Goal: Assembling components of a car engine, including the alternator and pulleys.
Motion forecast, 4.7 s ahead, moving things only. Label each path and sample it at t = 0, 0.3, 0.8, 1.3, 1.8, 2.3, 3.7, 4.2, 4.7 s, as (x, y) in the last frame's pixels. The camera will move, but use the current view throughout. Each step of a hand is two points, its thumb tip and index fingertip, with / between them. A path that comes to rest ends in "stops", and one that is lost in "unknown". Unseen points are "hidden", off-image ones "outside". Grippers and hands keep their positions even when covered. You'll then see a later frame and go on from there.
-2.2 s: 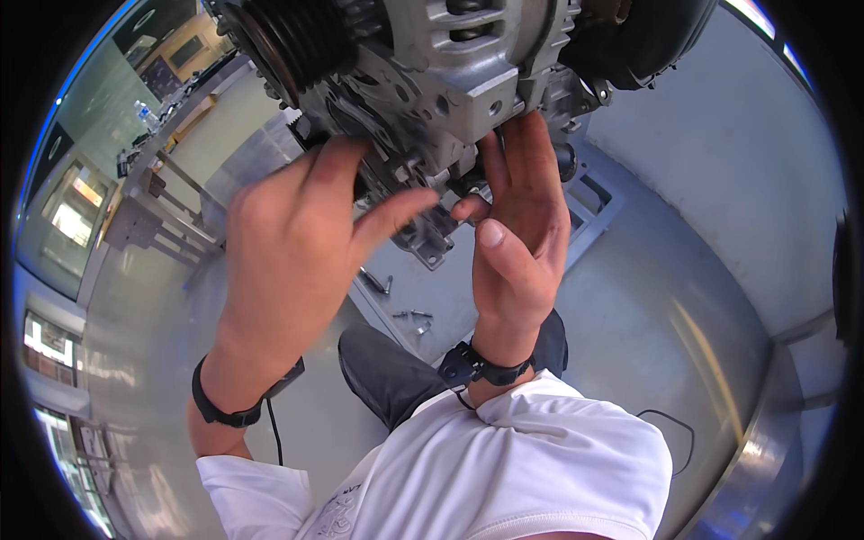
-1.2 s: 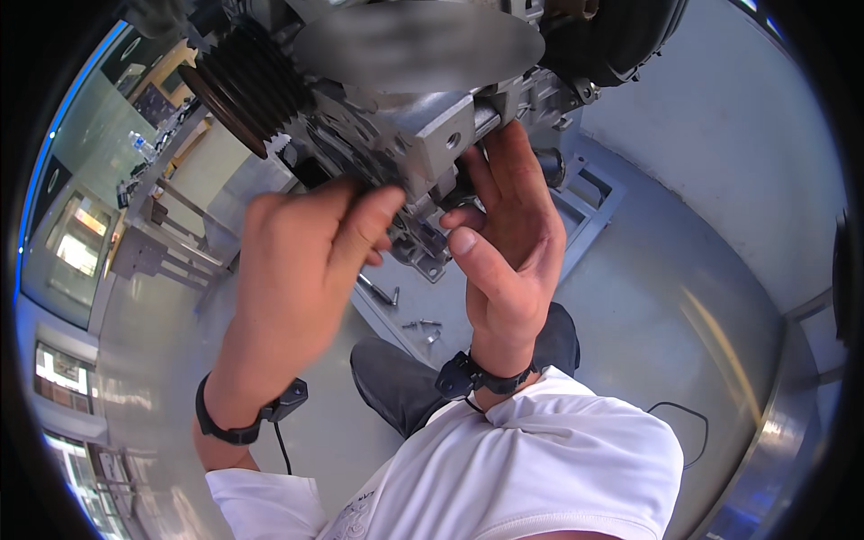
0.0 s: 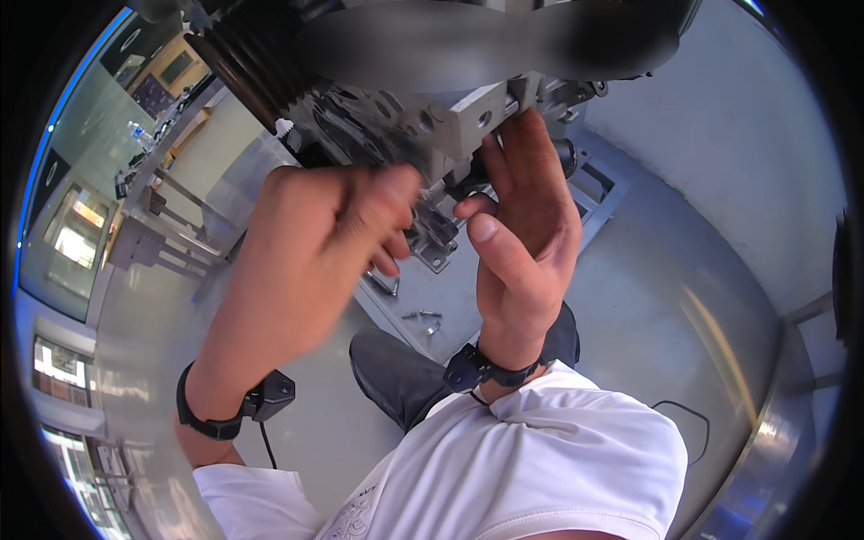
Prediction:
silver alternator with black pulley: (412, 47) (412, 48) (417, 47) (420, 43) (407, 41) (383, 32) (266, 44) (346, 23) (336, 25)
steel hex-head mounting bolt: hidden hidden hidden hidden (406, 176) (392, 184) hidden hidden (387, 196)
left hand: (428, 205)/(389, 222) (413, 200)/(352, 177) (413, 211)/(364, 191) (414, 177)/(396, 217) (424, 189)/(386, 182) (398, 200)/(358, 162) (427, 365)/outside (369, 425)/(181, 79) (365, 505)/(48, 337)
right hand: (479, 222)/(521, 111) (470, 220)/(526, 111) (475, 219)/(527, 109) (475, 217)/(525, 108) (470, 206)/(522, 110) (463, 204)/(511, 109) (445, 269)/(497, 116) (467, 260)/(502, 121) (456, 266)/(511, 125)

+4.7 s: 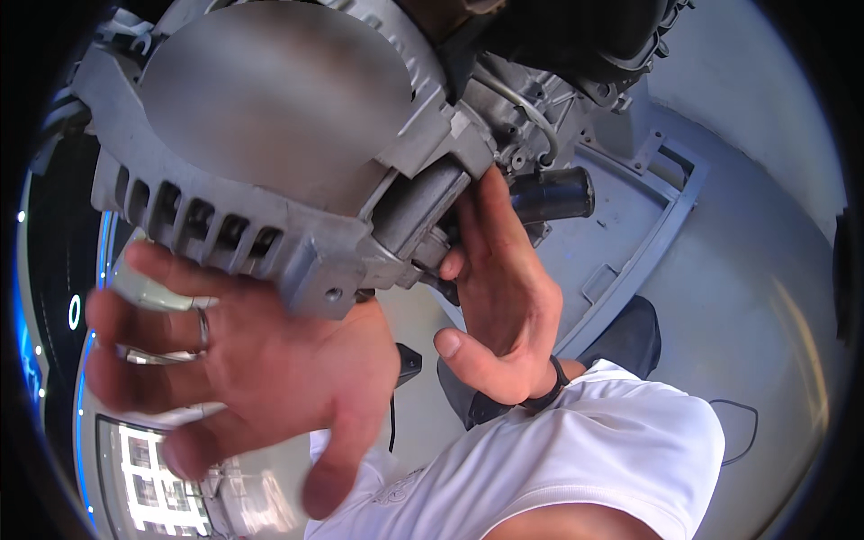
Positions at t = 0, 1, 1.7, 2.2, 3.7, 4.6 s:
silver alternator with black pulley: (270, 155) (319, 148) (322, 159) (272, 156) stops
steel hex-head mounting bolt: (363, 294) (370, 261) (381, 271) hidden (447, 295) (448, 284)
left hand: (324, 518)/(153, 440) (370, 275)/(374, 271) (394, 277)/(366, 264) (501, 320)/(501, 324) (452, 296)/(466, 286) (449, 295)/(463, 280)
right hand: (444, 342)/(492, 179) (459, 325)/(506, 155) (471, 316)/(512, 152) (565, 327)/(557, 305) (485, 335)/(468, 357) (485, 312)/(491, 339)

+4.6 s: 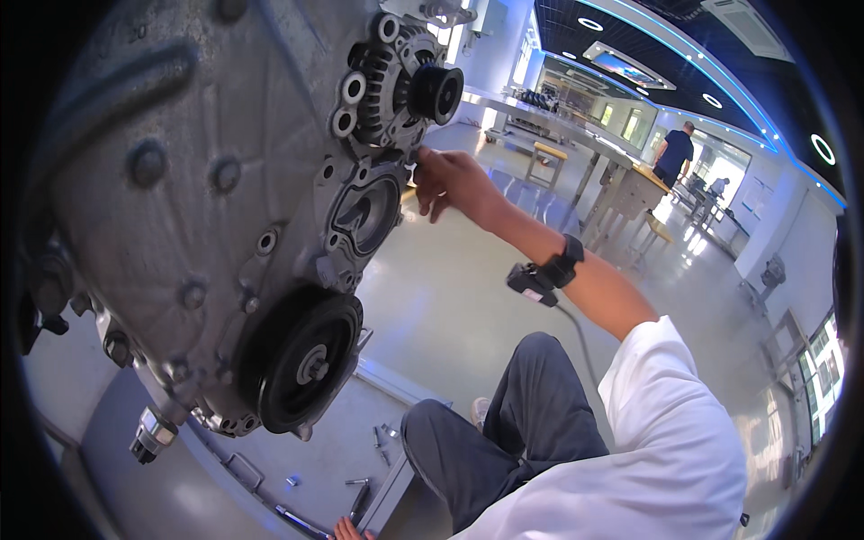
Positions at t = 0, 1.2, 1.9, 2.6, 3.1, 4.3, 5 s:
silver alternator with black pulley: (401, 89) (401, 89) (401, 89) (416, 78) (431, 78) (379, 78) (371, 72)
steel hex-head mounting bolt: (416, 155) (416, 157) (409, 156) (447, 146) (447, 146) hidden hidden
left hand: (369, 533)/(345, 520) (368, 533)/(344, 519) (369, 534)/(345, 520) (404, 286)/(435, 246) (419, 101)/(455, 62) (452, 89)/(450, 56) (443, 76)/(452, 58)
right hand: (421, 158)/(426, 181) (417, 165)/(431, 172) (418, 151)/(430, 179) (450, 102)/(435, 80) (468, 86)/(423, 36) (415, 50)/(393, 33) (429, 38)/(413, 34)

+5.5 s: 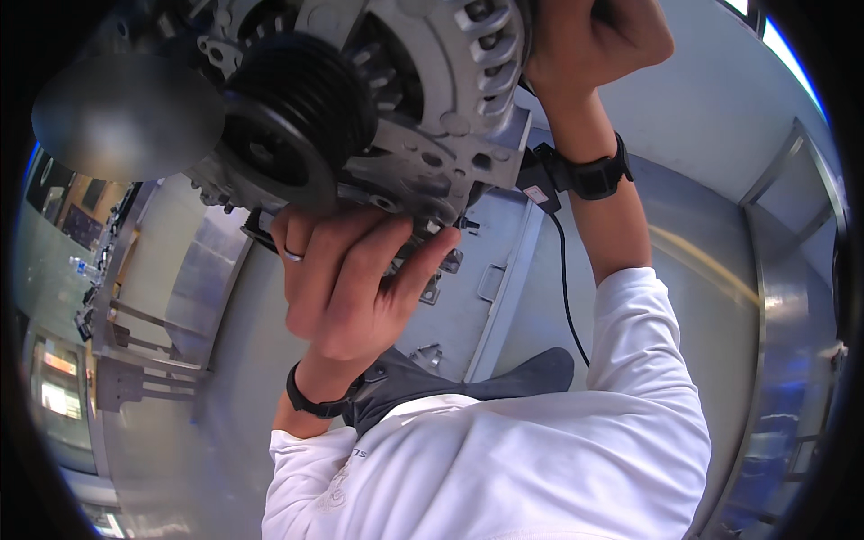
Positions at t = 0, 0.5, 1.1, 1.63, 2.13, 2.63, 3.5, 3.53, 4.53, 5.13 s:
silver alternator with black pulley: (391, 67) (393, 69) (378, 67) (382, 70) (383, 71) (391, 71) outside outside (477, 73) (464, 70)
steel hex-head mounting bolt: (429, 227) (440, 206) (425, 224) (422, 218) (430, 215) (452, 205) (485, 190) (485, 192) (474, 185) (481, 178)
left hand: (439, 241)/(405, 224) (405, 251)/(421, 223) (406, 244)/(400, 217) (417, 229)/(404, 208) (423, 229)/(416, 207) (401, 245)/(417, 211) (545, 181)/(539, 126) (541, 162)/(531, 102) (546, 104)/(539, 49) (543, 102)/(567, 59)
right hand: outside outside outside outside outside outside (483, 208)/(504, 201) (473, 204)/(495, 198) (446, 191)/(490, 221) (476, 205)/(502, 223)

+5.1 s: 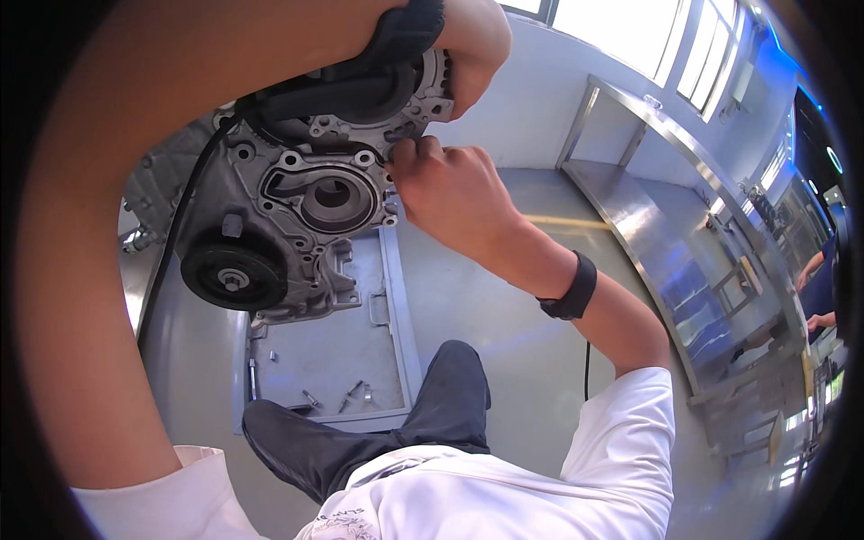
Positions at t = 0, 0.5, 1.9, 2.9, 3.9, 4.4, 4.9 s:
silver alternator with black pulley: (385, 88) (381, 83) (365, 70) (404, 60) (455, 70) (419, 67) (417, 62)
steel hex-head mounting bolt: (393, 159) (392, 158) (392, 158) (366, 206) (369, 182) (385, 178) (369, 193)
left hand: (446, 88)/(446, 72) (455, 93)/(467, 78) (380, 120)/(303, 40) (388, 182)/(357, 166) (351, 195)/(296, 211) (372, 194)/(323, 205) (360, 205)/(313, 223)
right hand: (399, 172)/(422, 173) (452, 142)/(442, 155) (454, 42)/(434, 21) (435, 15)/(417, 18) (480, 41)/(446, 23) (442, 129)/(393, 113) (437, 113)/(398, 90)

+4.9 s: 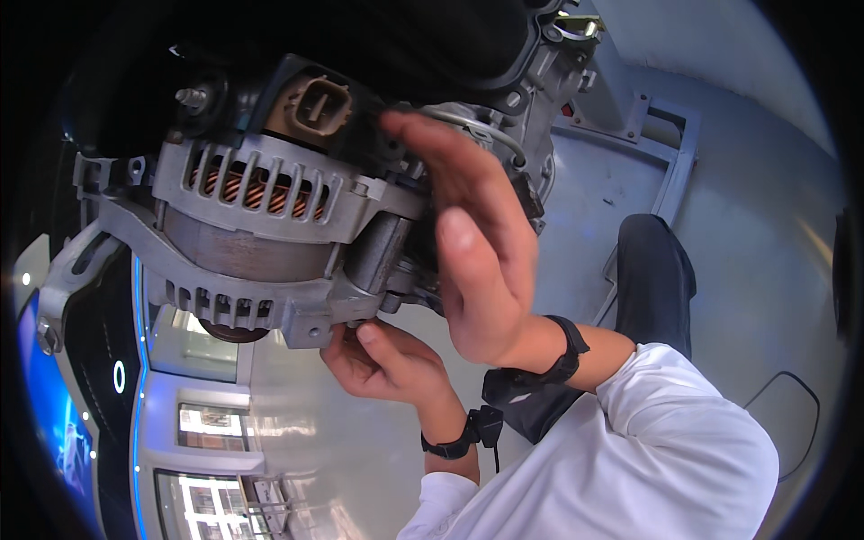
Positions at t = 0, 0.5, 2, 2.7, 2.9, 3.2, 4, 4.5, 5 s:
silver alternator with black pulley: (254, 236) (193, 268) (285, 239) (278, 231) (281, 228) (276, 234) (270, 238) (266, 237) (277, 233)
left hand: (354, 326)/(338, 312) (359, 329)/(333, 313) (383, 316)/(356, 312) (341, 304)/(353, 306) (351, 309)/(360, 312) (353, 313)/(358, 313) (355, 315)/(378, 327) (372, 321)/(380, 325) (375, 319)/(375, 325)
right hand: (456, 224)/(408, 127) (373, 232)/(267, 103) (471, 153)/(349, 75) (492, 148)/(356, 65) (490, 152)/(361, 63) (495, 148)/(361, 58) (512, 142)/(376, 41) (508, 139)/(365, 38) (511, 134)/(378, 31)

